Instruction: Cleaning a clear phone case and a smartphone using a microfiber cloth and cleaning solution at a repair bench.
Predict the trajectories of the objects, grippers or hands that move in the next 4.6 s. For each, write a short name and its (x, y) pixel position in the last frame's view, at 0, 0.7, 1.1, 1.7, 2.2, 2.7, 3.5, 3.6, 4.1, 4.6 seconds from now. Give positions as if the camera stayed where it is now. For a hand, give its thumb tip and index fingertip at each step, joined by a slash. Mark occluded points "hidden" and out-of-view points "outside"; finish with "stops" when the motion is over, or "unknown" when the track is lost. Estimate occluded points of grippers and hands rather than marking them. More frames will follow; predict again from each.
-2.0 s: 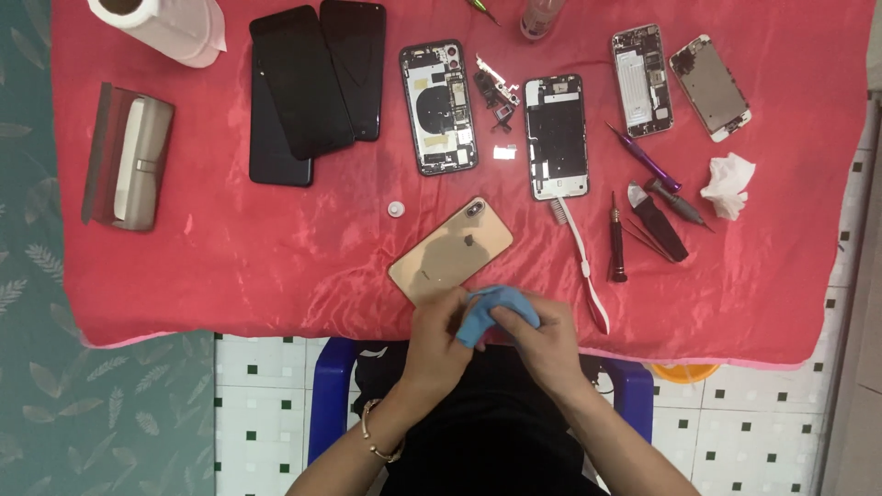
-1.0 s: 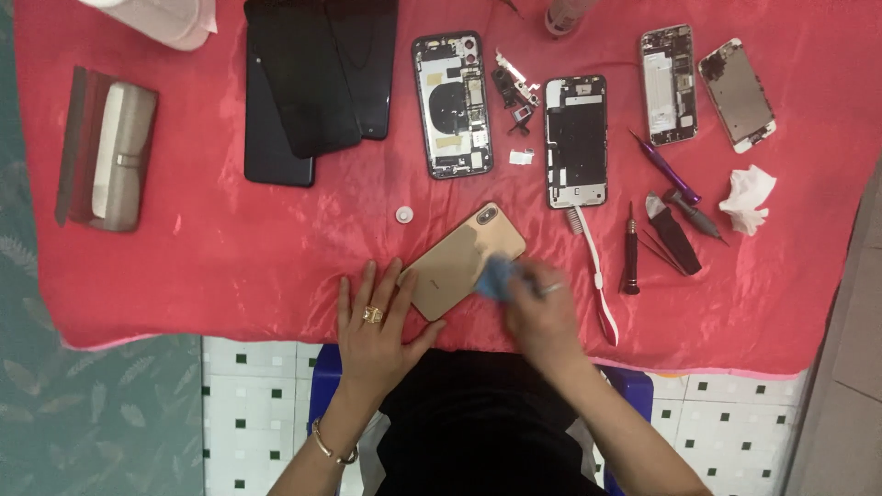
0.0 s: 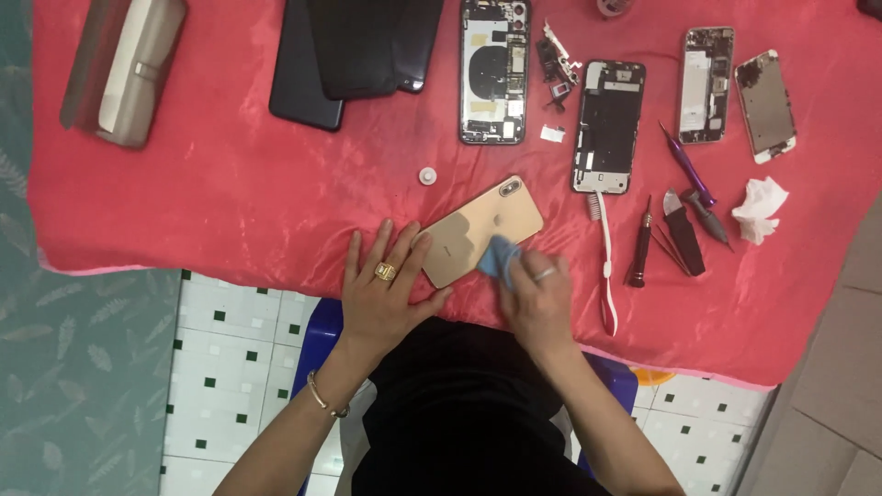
blue microfiber cloth: (499, 259) (515, 242) (492, 259) (480, 254) (514, 228) (490, 237) (470, 225) (448, 241) (434, 262) (495, 253)
left hand: (453, 283)/(430, 236) (452, 283)/(429, 234) (455, 280)/(430, 232) (456, 283)/(431, 235) (456, 282)/(431, 237) (457, 283)/(424, 229) (454, 282)/(417, 229) (454, 285)/(415, 229) (452, 288)/(408, 230) (457, 286)/(416, 229)
right hand: (503, 273)/(506, 272) (507, 244)/(509, 233) (484, 270)/(498, 259) (485, 274)/(473, 259) (514, 244)/(501, 228) (500, 254)/(486, 242) (480, 239)/(462, 225) (459, 262)/(442, 244) (434, 283)/(427, 266) (515, 278)/(503, 261)

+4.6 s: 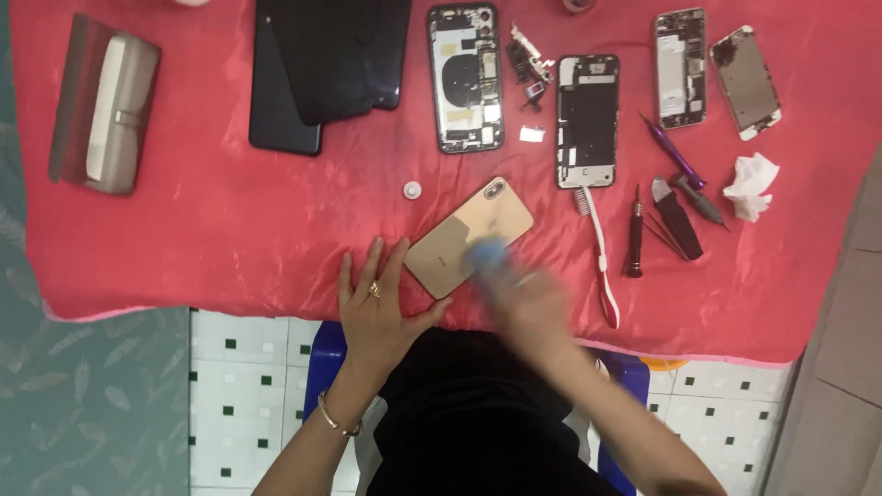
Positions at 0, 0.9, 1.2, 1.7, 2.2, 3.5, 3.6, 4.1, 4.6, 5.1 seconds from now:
gold smartphone: (469, 238) (471, 240) (475, 236) (471, 237) (470, 237) (475, 246) (474, 246) (477, 252) (499, 255) (499, 254)
blue microfiber cloth: (487, 258) (542, 221) (537, 220) (524, 200) (497, 227) (537, 213) (523, 195) (585, 220) (558, 240) (509, 259)
left hand: (452, 294)/(404, 242) (452, 287)/(434, 247) (459, 282)/(439, 240) (473, 273)/(455, 230) (473, 272)/(452, 228) (493, 281)/(461, 219) (493, 282)/(461, 220) (484, 282)/(478, 240) (479, 273)/(491, 249) (470, 273)/(483, 253)
right hand: (509, 280)/(496, 264) (543, 239)/(537, 210) (542, 234)/(529, 213) (518, 226)/(516, 205) (499, 253)/(493, 229) (533, 244)/(531, 250) (520, 225)/(515, 236) (581, 244)/(581, 262) (559, 258)/(547, 241) (510, 280)/(503, 260)

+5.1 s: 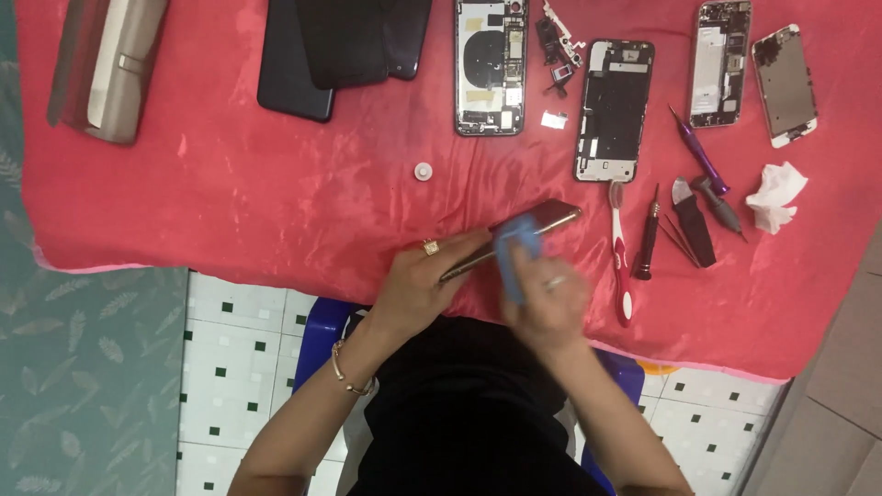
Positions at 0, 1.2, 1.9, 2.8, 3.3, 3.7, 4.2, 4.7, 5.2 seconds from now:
blue microfiber cloth: (517, 248) (597, 246) (592, 214) (534, 226) (465, 266) (467, 264) (575, 220) (582, 223) (524, 240)
left hand: (476, 259)/(491, 239) (478, 260)/(496, 238) (478, 262)/(495, 240) (471, 269)/(489, 243) (479, 273)/(480, 266) (460, 277)/(465, 271) (478, 266)/(496, 243) stops
right hand: (516, 269)/(511, 248) (620, 244)/(609, 267) (585, 228)/(575, 224) (544, 245)/(552, 220) (466, 305)/(448, 270) (462, 305)/(450, 264) (577, 239)/(580, 216) (570, 241)/(579, 213) (525, 274)/(514, 239)

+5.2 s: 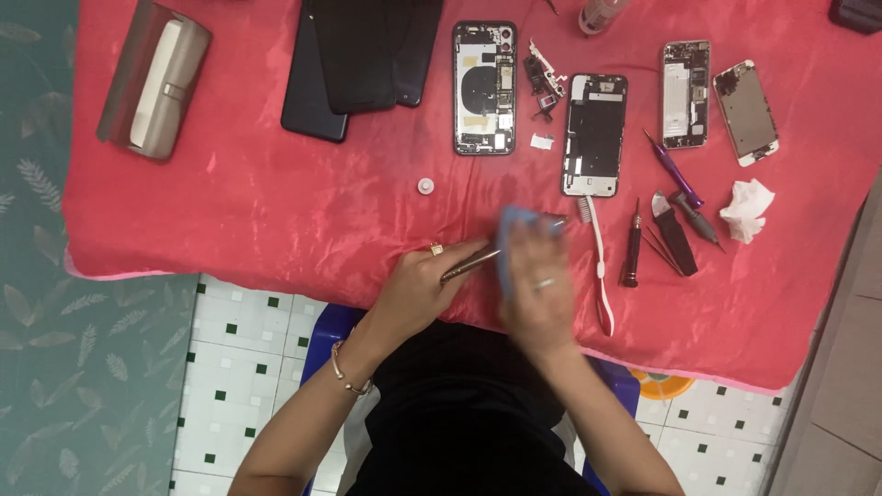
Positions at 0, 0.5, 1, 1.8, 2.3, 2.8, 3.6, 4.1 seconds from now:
gold smartphone: (502, 248) (539, 257) (534, 257) (540, 252) (534, 253) (525, 245) (518, 246) (515, 246)
blue microfiber cloth: (514, 238) (558, 255) (573, 262) (503, 266) (583, 254) (622, 253) (560, 239) (560, 213)
left hand: (473, 263)/(492, 242) (557, 254)/(563, 242) (563, 256)/(562, 242) (525, 265)/(528, 260) (553, 258)/(559, 234) (535, 258)/(540, 233) (507, 243)/(515, 224) (479, 271)/(484, 232)
right hand: (516, 270)/(505, 236) (564, 253)/(546, 266) (573, 268)/(567, 246) (509, 307)/(489, 264) (586, 263)/(571, 285) (644, 250)/(634, 240) (566, 254)/(568, 225) (561, 254)/(550, 221)

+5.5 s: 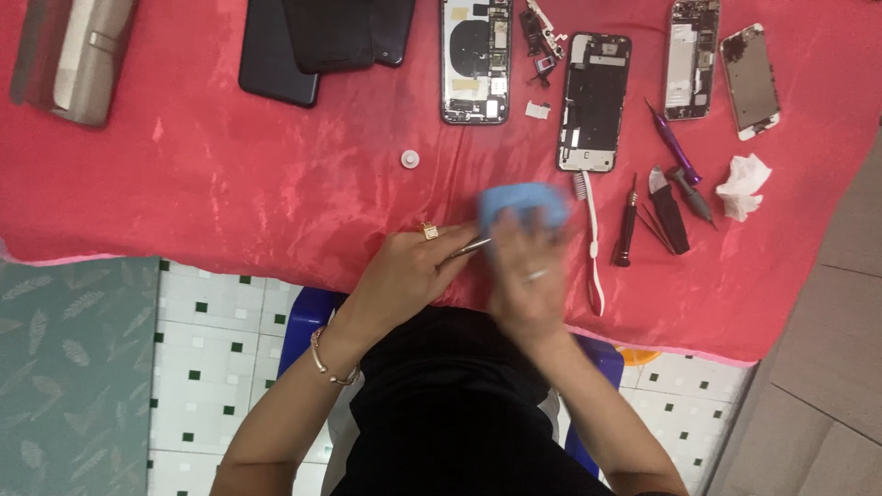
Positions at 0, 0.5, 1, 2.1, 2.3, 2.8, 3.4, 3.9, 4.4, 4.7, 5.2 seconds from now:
gold smartphone: (485, 240) (490, 236) (499, 238) (470, 242) (472, 241) (487, 230) (478, 240) (494, 239) (532, 257) (502, 259) (487, 262)
blue microfiber cloth: (521, 208) (545, 222) (542, 226) (478, 220) (479, 221) (444, 231) (531, 211) (550, 204) (558, 260) (553, 234) (553, 233)
left hand: (474, 251)/(491, 236) (474, 253)/(496, 232) (479, 256)/(495, 238) (431, 259)/(446, 246) (431, 260)/(447, 244) (421, 265)/(424, 264) (438, 263)/(456, 242) (457, 265)/(467, 245) (552, 266)/(555, 239) (531, 255)/(525, 249) (514, 258)/(501, 258)
right hand: (513, 262)/(493, 229) (557, 235)/(554, 202) (551, 234)/(552, 198) (477, 276)/(458, 243) (473, 274)/(454, 239) (437, 288)/(415, 257) (526, 260)/(514, 223) (553, 252)/(547, 212) (571, 273)/(570, 235) (554, 286)/(547, 242) (537, 303)/(516, 255)

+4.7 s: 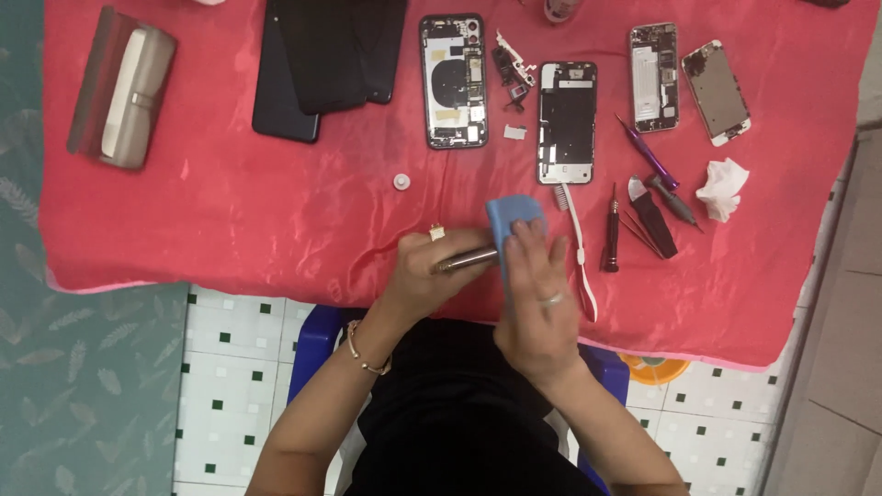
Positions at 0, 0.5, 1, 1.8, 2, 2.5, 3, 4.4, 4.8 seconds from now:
gold smartphone: (474, 259) (466, 266) (464, 267) (438, 226) (452, 236) (475, 234) (496, 262) (523, 192) (511, 169)
blue microfiber cloth: (513, 231) (512, 230) (498, 229) (543, 235) (547, 245) stops
left hand: (500, 255)/(494, 249) (490, 260)/(478, 261) (478, 264)/(463, 271) (420, 197)/(423, 187) (425, 188)/(443, 195) (460, 184)/(474, 174) (485, 282)/(479, 159) (512, 192)/(471, 101) (469, 184)/(467, 122)
right hand: (520, 279)/(508, 239) (505, 295)/(482, 253) (507, 290)/(480, 249) (540, 250)/(563, 204) (516, 267)/(497, 226) (515, 262)/(485, 266) (521, 281)/(482, 285) (512, 233)/(525, 170) (494, 255)/(507, 145)

